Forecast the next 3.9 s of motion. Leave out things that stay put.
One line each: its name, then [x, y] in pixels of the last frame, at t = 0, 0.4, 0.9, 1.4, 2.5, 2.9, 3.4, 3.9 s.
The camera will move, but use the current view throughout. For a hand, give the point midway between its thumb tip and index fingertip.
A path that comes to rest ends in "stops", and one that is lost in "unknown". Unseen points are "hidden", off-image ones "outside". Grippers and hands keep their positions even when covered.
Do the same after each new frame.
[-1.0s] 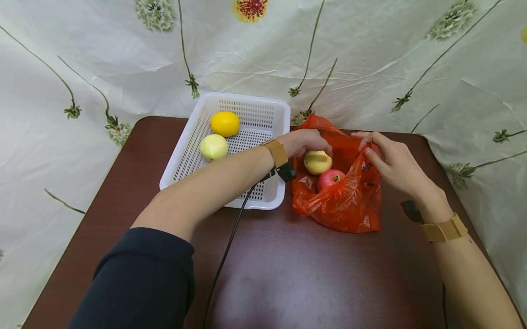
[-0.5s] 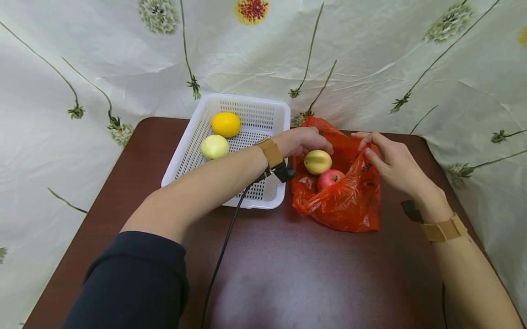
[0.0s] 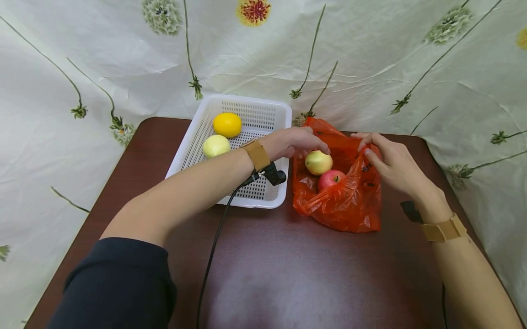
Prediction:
white plastic basket: [233, 151] [233, 151] [221, 149] [203, 146] [192, 146] stops
left hand: [312, 148] [309, 155] [295, 164] [276, 163] [278, 136] [283, 132] [289, 127] [307, 125]
right hand: [351, 150] [349, 151] [350, 152] [348, 150] [319, 174] [304, 200] [301, 205] [303, 205]

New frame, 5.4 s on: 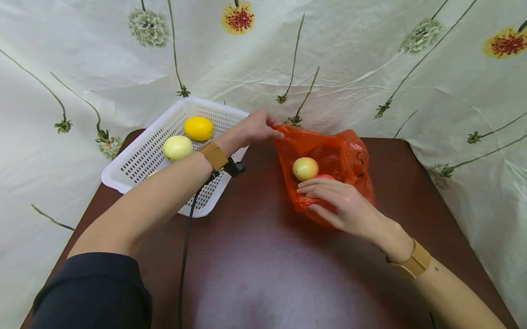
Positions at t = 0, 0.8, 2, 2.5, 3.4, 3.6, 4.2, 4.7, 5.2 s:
red plastic bag: [326, 175] [324, 172] [302, 174] [297, 179] [294, 188] [294, 190] [284, 228] [285, 232] [285, 235]
pale yellow fruit: [306, 168] [301, 173] [282, 187] [274, 190] [270, 194] [268, 197] hidden hidden hidden
left hand: [270, 138] [263, 142] [244, 155] [228, 163] [208, 154] [206, 150] [178, 162] [197, 159] [221, 177]
right hand: [294, 203] [303, 202] [326, 184] [336, 182] [362, 178] [368, 176] [377, 177] [354, 168] [326, 162]

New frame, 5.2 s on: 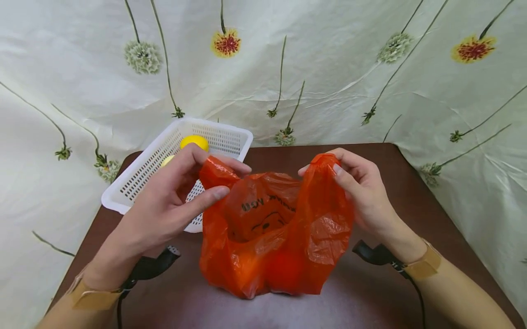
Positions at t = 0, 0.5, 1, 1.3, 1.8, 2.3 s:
red plastic bag: [274, 234] [273, 238] [271, 243] [270, 249] [268, 252] [268, 256]
left hand: [214, 186] [233, 196] [256, 227] [268, 227] [270, 223] [268, 222]
right hand: [312, 167] [302, 169] [281, 174] [267, 179] [259, 202] [255, 218]

